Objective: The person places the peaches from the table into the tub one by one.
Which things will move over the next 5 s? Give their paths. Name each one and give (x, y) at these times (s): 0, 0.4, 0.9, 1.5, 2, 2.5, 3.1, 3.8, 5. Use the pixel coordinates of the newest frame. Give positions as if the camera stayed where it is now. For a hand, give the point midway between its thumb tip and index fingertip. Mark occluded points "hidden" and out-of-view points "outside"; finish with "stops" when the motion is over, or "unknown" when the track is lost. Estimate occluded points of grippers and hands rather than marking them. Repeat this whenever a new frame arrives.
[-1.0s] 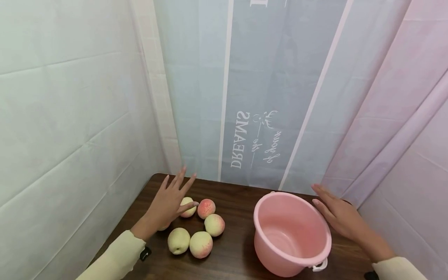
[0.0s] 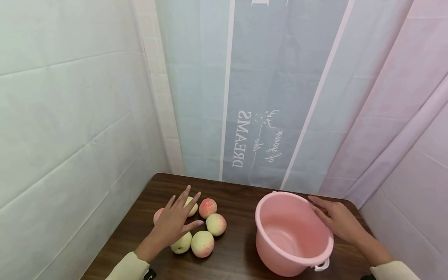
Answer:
yellow peach with pink blush: (203, 244) (203, 244) (203, 244) (203, 244) (203, 244) (204, 244) (203, 244) (203, 243) (206, 230)
left hand: (203, 209) (202, 215) (206, 229) (209, 242) (210, 250) (209, 249) (209, 249) (208, 246) (211, 233)
right hand: (315, 204) (315, 208) (316, 208) (316, 208) (317, 209) (317, 209) (317, 211) (316, 211) (316, 215)

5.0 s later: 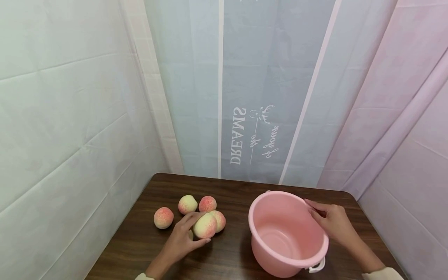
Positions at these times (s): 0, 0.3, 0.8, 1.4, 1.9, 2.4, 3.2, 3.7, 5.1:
yellow peach with pink blush: (204, 226) (206, 226) (210, 222) (225, 213) (240, 208) (251, 210) (267, 215) (268, 217) (286, 237)
left hand: (210, 230) (211, 228) (216, 225) (230, 216) (247, 211) (258, 213) (275, 217) (276, 219) (267, 217)

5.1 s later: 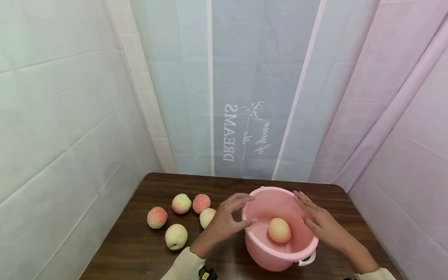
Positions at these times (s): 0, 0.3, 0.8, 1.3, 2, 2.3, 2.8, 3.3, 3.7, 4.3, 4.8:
left hand: (260, 212) (250, 211) (238, 211) (227, 214) (222, 218) (220, 218) (217, 217) (217, 218) (216, 219) stops

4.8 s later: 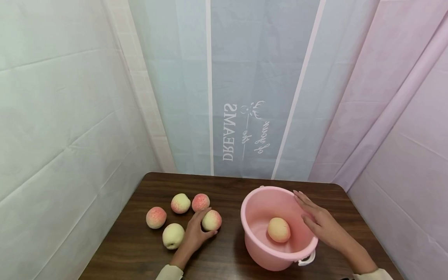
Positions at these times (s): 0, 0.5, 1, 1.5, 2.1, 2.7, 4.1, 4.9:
yellow peach with pink blush: (211, 221) (212, 217) (214, 211) (219, 203) (229, 200) (244, 198) (266, 204) (269, 210)
left hand: (216, 222) (217, 218) (219, 212) (224, 204) (234, 200) (249, 197) (272, 205) (275, 211)

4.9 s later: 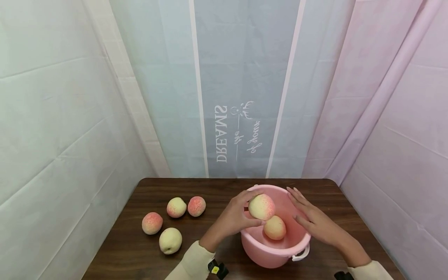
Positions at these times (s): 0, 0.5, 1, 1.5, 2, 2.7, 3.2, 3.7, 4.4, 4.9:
yellow peach with pink blush: (262, 208) (267, 226) (252, 235) stops
left hand: (268, 209) (268, 209) (267, 207) (264, 204) (254, 203) (239, 208) (236, 212) (228, 216) (210, 222) (202, 224)

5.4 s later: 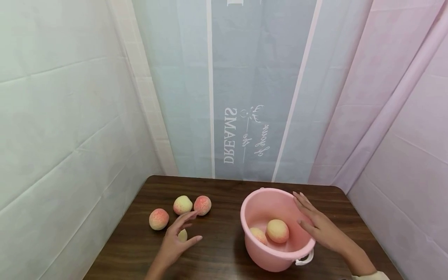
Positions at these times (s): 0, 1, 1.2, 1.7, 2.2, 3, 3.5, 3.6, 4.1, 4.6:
left hand: (201, 226) (190, 232) (188, 232) (183, 231) (179, 232) (177, 232) (178, 232) stops

